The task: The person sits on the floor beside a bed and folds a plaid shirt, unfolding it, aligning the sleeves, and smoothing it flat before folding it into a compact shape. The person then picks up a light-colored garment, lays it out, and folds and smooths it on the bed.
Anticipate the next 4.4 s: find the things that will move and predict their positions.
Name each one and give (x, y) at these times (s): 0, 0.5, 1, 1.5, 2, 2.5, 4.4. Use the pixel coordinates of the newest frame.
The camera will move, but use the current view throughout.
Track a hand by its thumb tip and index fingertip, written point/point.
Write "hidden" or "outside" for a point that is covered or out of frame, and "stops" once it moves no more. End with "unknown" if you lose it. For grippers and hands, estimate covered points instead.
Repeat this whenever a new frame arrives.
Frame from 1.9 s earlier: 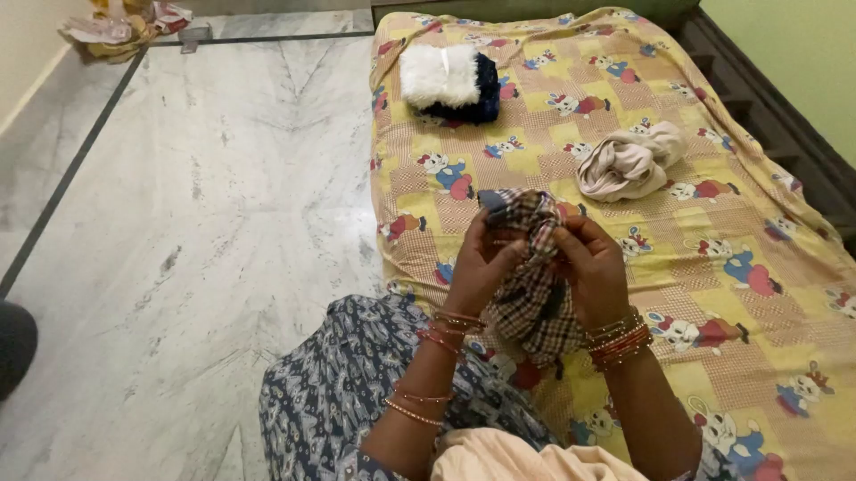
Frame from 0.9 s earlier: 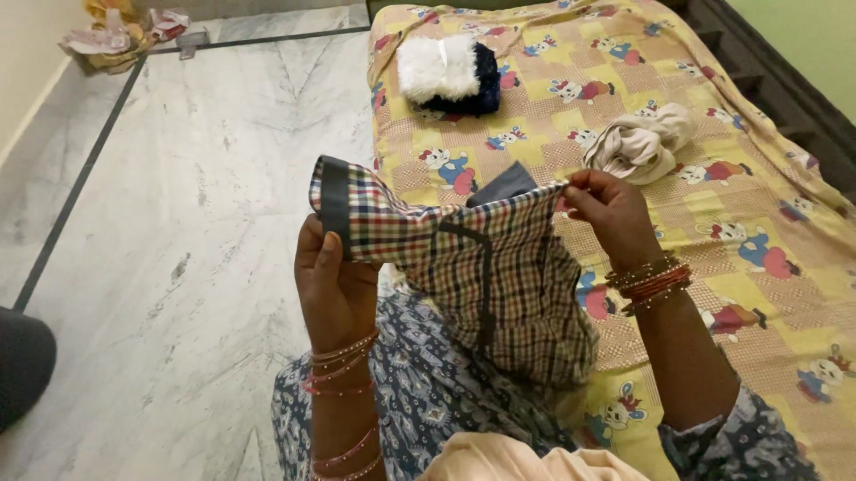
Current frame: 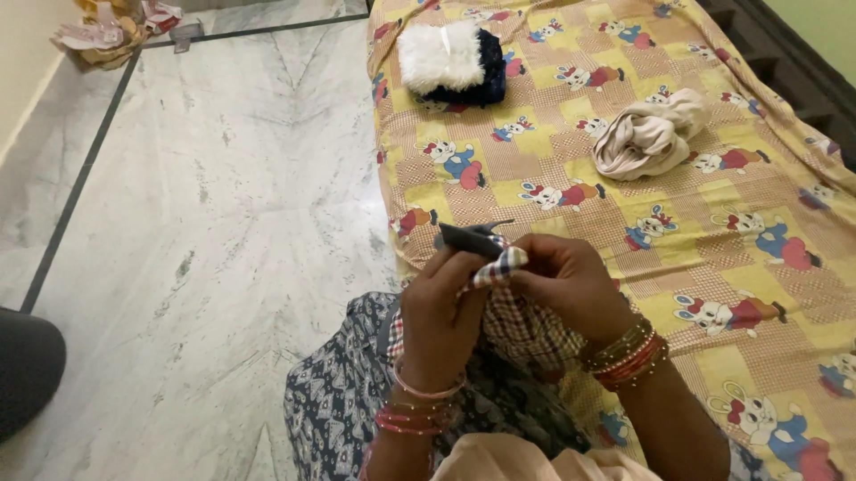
plaid shirt with dark trim: (519, 318) (531, 313) (522, 323) (513, 326) (513, 327) (506, 325) (595, 61)
left hand: (485, 276)/(486, 262) (514, 271)/(496, 261) (493, 269)/(484, 267) (486, 262)/(484, 251) (485, 266)/(477, 256) (473, 274)/(468, 248) (323, 81)/(322, 74)
right hand: (508, 275)/(500, 265) (529, 259)/(521, 247) (508, 273)/(513, 256) (499, 266)/(505, 253) (507, 268)/(503, 256) (492, 278)/(487, 261) (743, 172)/(760, 142)

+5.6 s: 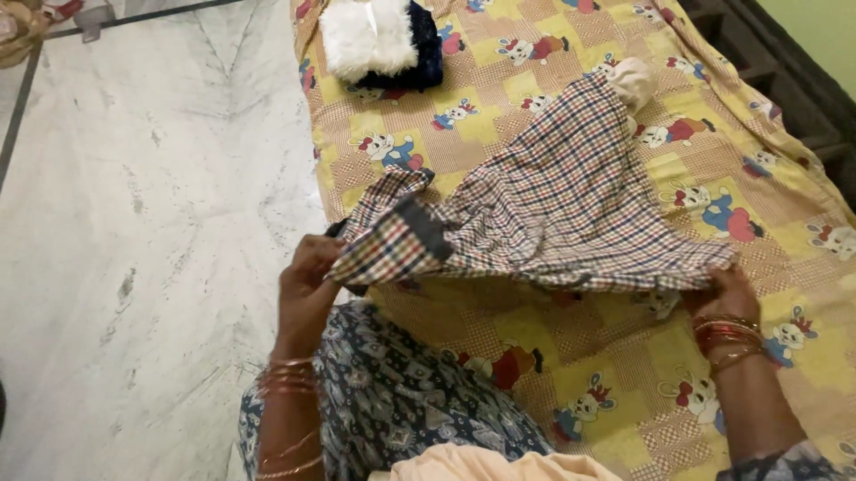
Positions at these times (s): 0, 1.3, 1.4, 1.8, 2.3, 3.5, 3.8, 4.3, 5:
plaid shirt with dark trim: (548, 214) (545, 168) (533, 218) (513, 265) (499, 240) (493, 234) (492, 227) (496, 229) (487, 231)
left hand: (354, 269)/(356, 265) (257, 245)/(266, 238) (296, 308)/(308, 306) (344, 382)/(351, 369) (328, 265)/(332, 275) (335, 259)/(329, 257) (352, 274)/(333, 259) (356, 287)/(335, 264) (371, 249)/(337, 220)
right hand: (683, 289)/(704, 265) (797, 190)/(763, 189) (786, 256)/(761, 257) (755, 325)/(755, 325) (714, 226)/(717, 214) (642, 224)/(653, 205) (652, 259)/(679, 249) (688, 240)/(705, 218) (566, 213)/(560, 202)

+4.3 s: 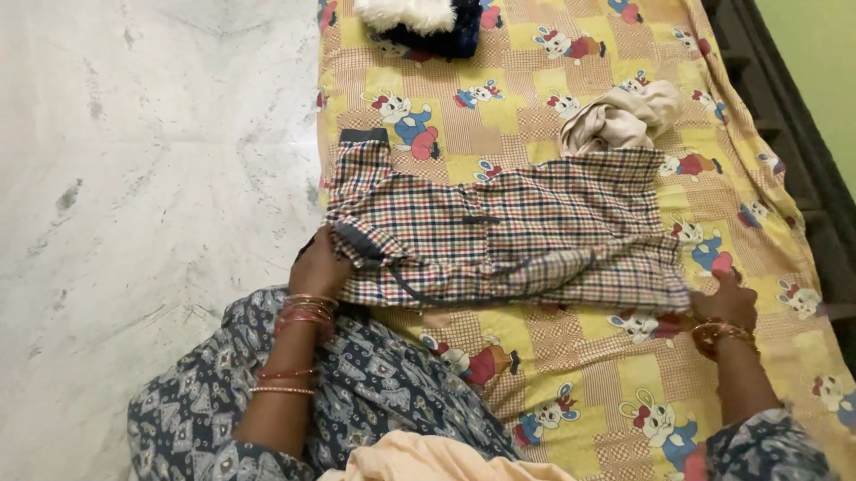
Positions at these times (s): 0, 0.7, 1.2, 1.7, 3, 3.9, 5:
left hand: (351, 260)/(333, 230) (378, 225)/(349, 186) (416, 277)/(417, 247) (406, 267)/(409, 240) (428, 296)/(436, 259) (412, 282)/(409, 236) (422, 295)/(409, 233)
right hand: (689, 289)/(711, 271) (581, 235)/(576, 221) (415, 300)/(422, 261) (618, 269)/(634, 241) (463, 279)/(464, 243) (410, 273)/(422, 230) (551, 231)/(586, 213)

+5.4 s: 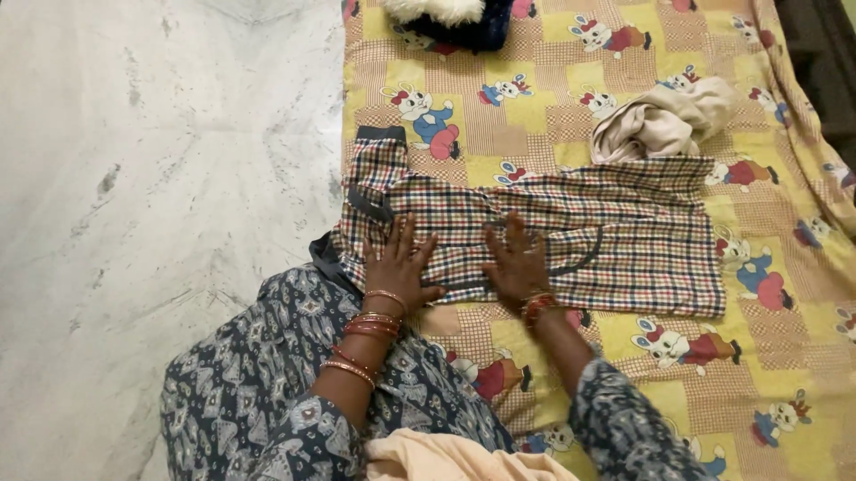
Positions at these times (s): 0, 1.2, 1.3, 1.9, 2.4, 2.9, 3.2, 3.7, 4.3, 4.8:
plaid shirt with dark trim: (532, 238) (532, 243) (534, 243) (533, 246) (534, 257) (531, 247) (538, 245) (531, 249) stops
left hand: (445, 291)/(435, 231) (380, 263)/(364, 228) (380, 281)/(360, 234) (375, 273)/(384, 244) (357, 289)/(359, 257) (409, 275)/(398, 241) (370, 257)/(346, 238) (372, 250)/(382, 251) (341, 233)/(360, 246) (405, 276)/(393, 242)
right hand: (484, 258)/(495, 220) (535, 265)/(561, 232) (523, 272)/(546, 241) (413, 274)/(406, 243) (407, 259)/(420, 224) (423, 269)/(416, 239) (417, 275)/(414, 244) (417, 263)/(429, 237) (411, 267)/(391, 265) (386, 272)/(385, 240)

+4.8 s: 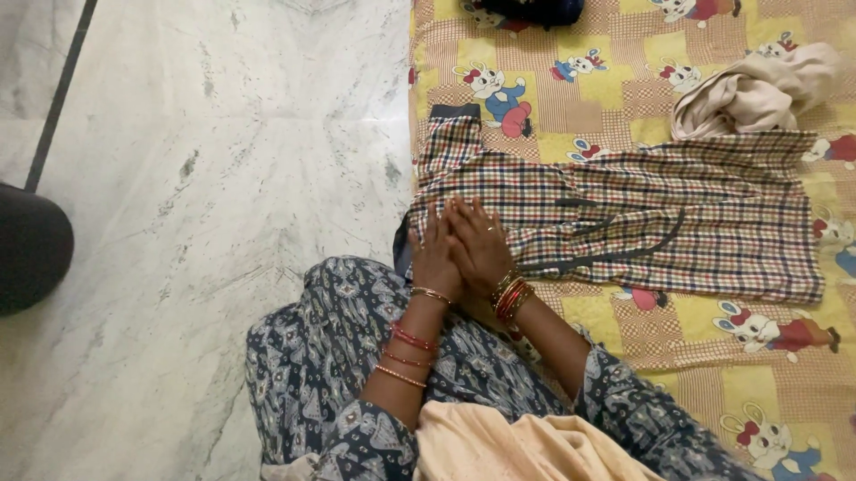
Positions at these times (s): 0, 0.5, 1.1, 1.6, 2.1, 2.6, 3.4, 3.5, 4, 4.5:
plaid shirt with dark trim: (609, 220) (615, 218) (608, 215) (604, 220) (594, 227) (598, 232) (598, 245) (599, 244) (610, 227) (601, 237)
left hand: (467, 246)/(456, 212) (486, 260)/(461, 216) (453, 233)/(435, 219) (450, 236)/(426, 219) (449, 233)/(424, 217) (446, 223)/(425, 205) (462, 145)/(445, 97) (467, 150)/(454, 105) (450, 124)/(446, 117) (461, 264)/(446, 248)
right hand: (451, 240)/(450, 209) (571, 219)/(575, 185) (473, 252)/(478, 211) (705, 208)/(731, 172) (731, 175)/(726, 162) (736, 258)/(748, 223) (731, 265)/(751, 230) (730, 265)/(750, 231) (731, 256)/(753, 223) (729, 254)/(752, 219)

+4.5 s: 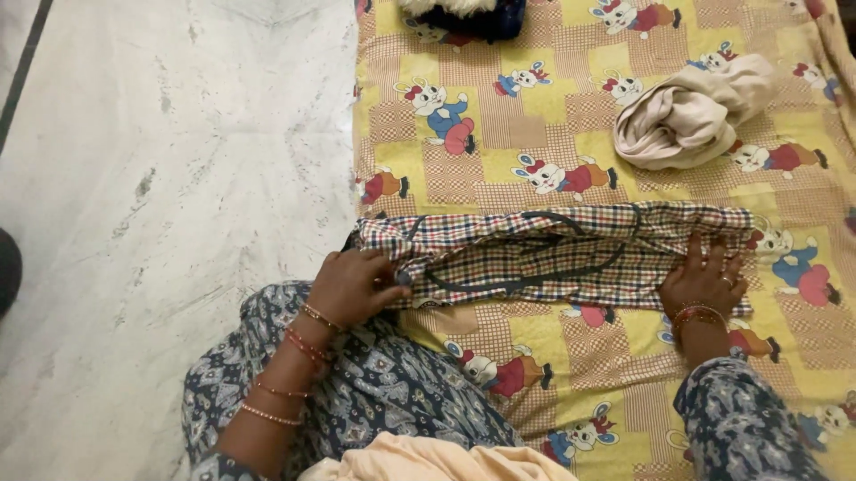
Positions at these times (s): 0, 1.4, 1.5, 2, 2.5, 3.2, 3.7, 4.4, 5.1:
plaid shirt with dark trim: (548, 257) (538, 249) (537, 252) (535, 247) (540, 267) (547, 267) (542, 270) (550, 276) (557, 282)
left hand: (402, 291)/(388, 274) (420, 299)/(418, 253) (418, 290)/(417, 263) (425, 288)/(419, 273) (428, 291)/(425, 275) (423, 286)/(421, 271) (425, 298)/(421, 285) (422, 276)/(424, 233) (448, 269)/(433, 236)
right hand: (680, 268)/(700, 233) (705, 292)/(734, 289) (715, 296)/(728, 292) (723, 300)/(739, 307) (760, 321)/(761, 331) (746, 338)/(764, 339) (757, 326)/(789, 324) (425, 257)/(448, 216) (677, 296)/(718, 278)

